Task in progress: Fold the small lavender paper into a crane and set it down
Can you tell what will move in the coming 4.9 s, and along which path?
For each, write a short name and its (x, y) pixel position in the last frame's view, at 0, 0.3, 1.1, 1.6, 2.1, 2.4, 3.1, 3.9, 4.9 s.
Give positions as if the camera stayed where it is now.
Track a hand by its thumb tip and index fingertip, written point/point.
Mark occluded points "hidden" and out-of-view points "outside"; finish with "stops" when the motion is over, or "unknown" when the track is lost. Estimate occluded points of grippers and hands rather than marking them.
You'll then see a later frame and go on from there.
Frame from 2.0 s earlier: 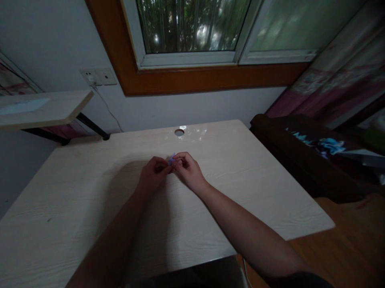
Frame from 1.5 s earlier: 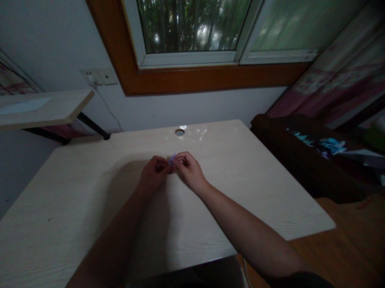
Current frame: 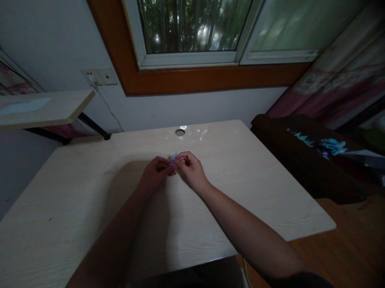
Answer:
left hand: (175, 168)/(168, 165) (174, 168)/(168, 163) (173, 167)/(165, 162) (173, 167)/(166, 162) (172, 167)/(165, 161) (173, 167)/(165, 161) (173, 167)/(165, 161) (172, 166)/(165, 159) (168, 163)/(167, 161)
right hand: (175, 161)/(177, 159) (175, 161)/(176, 159) (176, 162)/(177, 158) (174, 163)/(177, 162) (174, 163)/(177, 163) (173, 163)/(177, 163) (173, 163)/(178, 158) (176, 161)/(183, 156) (178, 159)/(184, 154)

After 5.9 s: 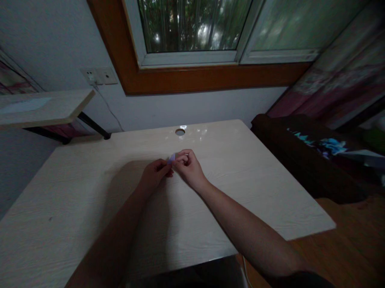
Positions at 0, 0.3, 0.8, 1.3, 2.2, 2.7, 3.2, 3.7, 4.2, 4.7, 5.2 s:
left hand: (172, 165)/(170, 169) (173, 166)/(170, 170) (172, 167)/(169, 171) (172, 167)/(169, 171) (171, 166)/(170, 170) (172, 167)/(169, 171) (172, 167)/(170, 171) (173, 166)/(170, 171) (172, 166)/(169, 170) (173, 167)/(171, 170) (166, 161)/(165, 162)
right hand: (174, 163)/(180, 155) (174, 164)/(179, 155) (176, 160)/(182, 154) (177, 159)/(183, 154) (175, 161)/(180, 153) (176, 160)/(181, 153) (177, 159)/(182, 153) (175, 161)/(180, 154) (179, 156)/(181, 152) (175, 162)/(180, 149) (174, 163)/(175, 155)

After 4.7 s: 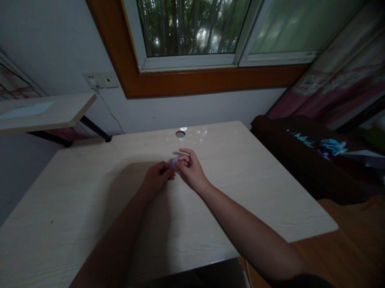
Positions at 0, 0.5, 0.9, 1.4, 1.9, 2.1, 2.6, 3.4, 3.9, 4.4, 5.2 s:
left hand: (174, 169)/(172, 172) (167, 164)/(166, 165) (164, 163)/(165, 165) (168, 165)/(168, 169) (172, 169)/(171, 174) (171, 168)/(170, 173) (169, 166)/(172, 169) (168, 169)/(172, 165) (169, 167)/(167, 163) stops
right hand: (176, 164)/(180, 151) (175, 165)/(175, 157) (173, 166)/(173, 163) (179, 160)/(180, 155) (177, 161)/(179, 156) (175, 164)/(177, 156) (177, 162)/(181, 156) (175, 164)/(176, 162) (175, 164)/(175, 161) (174, 166)/(173, 163) (174, 166)/(173, 164)

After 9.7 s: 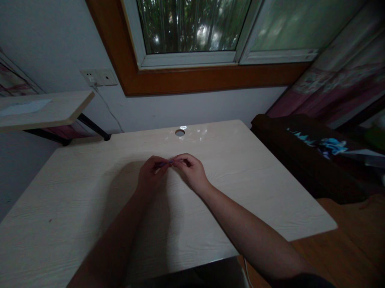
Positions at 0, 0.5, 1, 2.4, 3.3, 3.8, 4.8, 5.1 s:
left hand: (168, 166)/(166, 162) (171, 167)/(167, 163) (171, 167)/(170, 165) (170, 167)/(171, 169) stops

